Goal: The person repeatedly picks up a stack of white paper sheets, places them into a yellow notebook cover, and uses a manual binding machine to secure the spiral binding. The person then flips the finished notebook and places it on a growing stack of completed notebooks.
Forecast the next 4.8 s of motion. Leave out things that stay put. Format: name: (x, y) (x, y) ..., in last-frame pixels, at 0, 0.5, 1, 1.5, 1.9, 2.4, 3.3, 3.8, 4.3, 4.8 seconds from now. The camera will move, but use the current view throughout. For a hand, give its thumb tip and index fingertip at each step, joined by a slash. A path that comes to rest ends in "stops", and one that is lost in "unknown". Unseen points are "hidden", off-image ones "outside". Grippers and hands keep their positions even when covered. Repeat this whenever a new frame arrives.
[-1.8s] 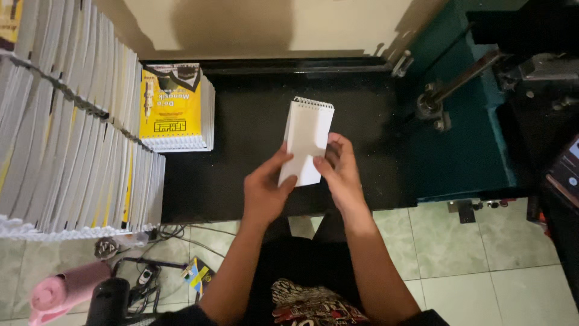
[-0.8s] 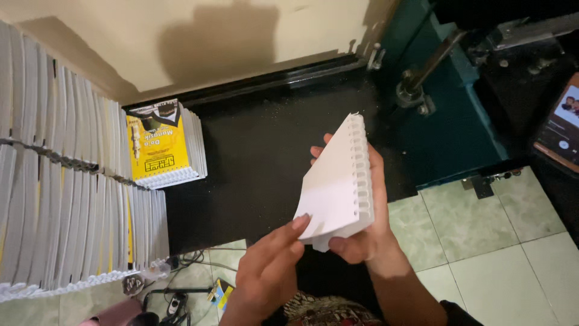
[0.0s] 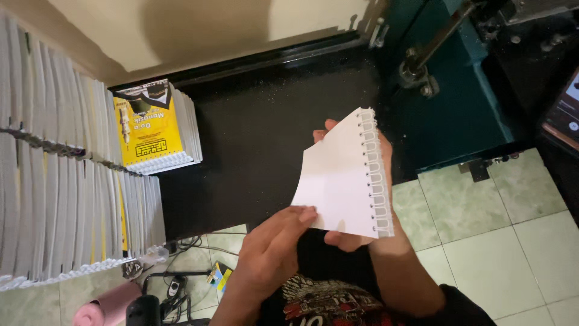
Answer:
spiral notebook with yellow cover and white back: (344, 178) (333, 177) (308, 157) (299, 189) (324, 206) (285, 162) (281, 162) (282, 161) (280, 161) (267, 166)
left hand: (297, 236)/(309, 220) (299, 225)/(296, 204) (256, 207)/(254, 204) (299, 201)/(283, 165) (315, 213)/(322, 184) (291, 165)/(286, 146) (281, 165)/(271, 148) (284, 164)/(274, 146) (288, 164)/(281, 155) (253, 164)/(223, 149)
right hand: (333, 248)/(361, 137) (330, 252)/(352, 132) (328, 218)/(352, 123) (322, 240)/(295, 166) (349, 243)/(351, 220) (288, 195)/(304, 130) (292, 160)/(293, 143) (289, 163)/(293, 146) (289, 154)/(289, 145) (298, 170)/(297, 160)

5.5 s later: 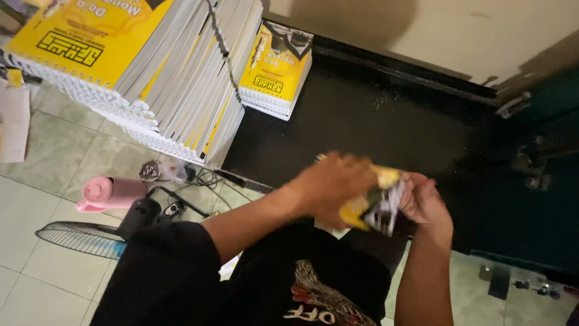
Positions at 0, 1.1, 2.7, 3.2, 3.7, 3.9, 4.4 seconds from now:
spiral notebook with yellow cover and white back: (373, 199) (284, 68) hidden (277, 54) stops
spiral notebook with yellow cover and white back: hidden hidden outside outside (529, 325) (435, 235) (366, 214)
left hand: (344, 232)/(378, 184) (304, 81)/(280, 51) (353, 162)/(345, 132) (370, 176)/(363, 147) (474, 316)/(516, 247) (415, 223)/(416, 218) (362, 192)/(349, 172)
right hand: (432, 179)/(392, 183) (422, 181)/(405, 169) outside unknown

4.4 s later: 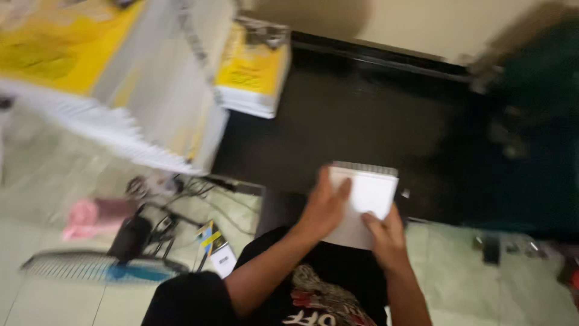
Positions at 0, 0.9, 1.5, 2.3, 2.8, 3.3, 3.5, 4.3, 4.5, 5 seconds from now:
spiral notebook with yellow cover and white back: (356, 206) (361, 202) (357, 200) (347, 204) (350, 199) (363, 152) (356, 123) (359, 104) (358, 102) (362, 94)
left hand: (349, 184)/(336, 167) (375, 171)/(382, 167) (377, 172)/(377, 176) (368, 181)/(361, 178) (340, 184)/(343, 175) (346, 141)/(332, 114) (343, 166)/(335, 123) (347, 141)/(345, 114) (347, 139)/(343, 112) (349, 125)/(339, 87)
right hand: (367, 221)/(377, 197) (368, 214)/(372, 205) (367, 215)/(368, 209) (354, 214)/(355, 209) (358, 208)/(358, 199) (375, 164)/(380, 154) (366, 157)/(390, 128) (357, 146)/(365, 120) (357, 142)/(368, 118) (362, 131)/(385, 111)

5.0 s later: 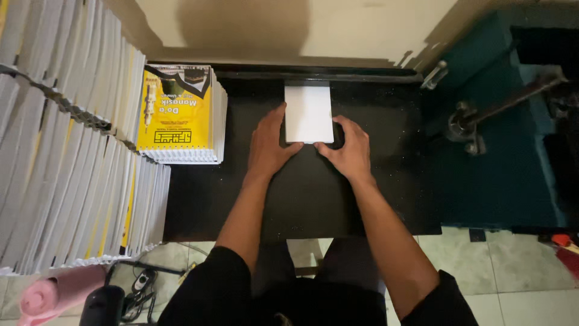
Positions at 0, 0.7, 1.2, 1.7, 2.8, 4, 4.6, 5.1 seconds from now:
spiral notebook with yellow cover and white back: (308, 112) (307, 117) (308, 118) (308, 120) (312, 145) (485, 239) (413, 287) (413, 320)
left hand: (303, 147)/(284, 109) (306, 154)/(274, 113) (304, 156)/(279, 119) (303, 158)/(282, 127) (306, 171)/(291, 144) (424, 259)/(442, 262) (401, 134)/(380, 127) (382, 295)/(410, 260)
right hand: (318, 150)/(337, 124) (315, 152)/(346, 126) (315, 152)/(344, 128) (315, 158)/(340, 129) (314, 175)/(329, 161) (501, 249)/(448, 186) (434, 319)/(396, 238) outside/(382, 273)

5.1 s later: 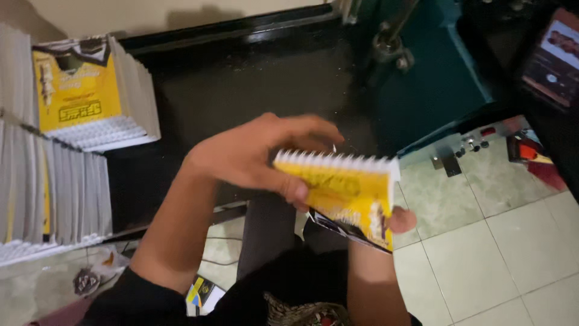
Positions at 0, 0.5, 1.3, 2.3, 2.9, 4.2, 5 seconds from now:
spiral notebook with yellow cover and white back: (342, 197) (281, 124) (281, 137) (181, 128) (70, 82) hidden hidden
left hand: (311, 188)/(340, 153) (271, 135)/(263, 99) (285, 138)/(269, 111) (146, 158)/(169, 145) (213, 180)/(208, 174) outside outside
right hand: (389, 222)/(317, 176) (289, 142)/(314, 92) (301, 126)/(309, 110) (228, 149)/(231, 126) (123, 111)/(134, 96) outside unknown

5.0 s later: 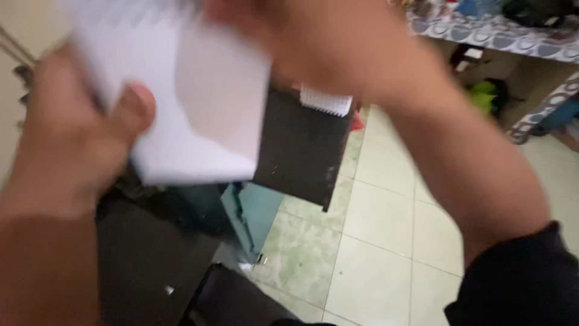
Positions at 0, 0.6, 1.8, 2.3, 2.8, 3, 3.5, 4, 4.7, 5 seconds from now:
white spiral notebook: (185, 91) outside outside outside outside outside outside outside outside outside
left hand: (150, 89)/(142, 53) outside outside outside outside/(67, 322) outside/(60, 325) outside outside outside outside
right hand: (183, 62)/(153, 33) outside outside outside outside outside outside outside (110, 325)/(98, 312) outside/(78, 298)

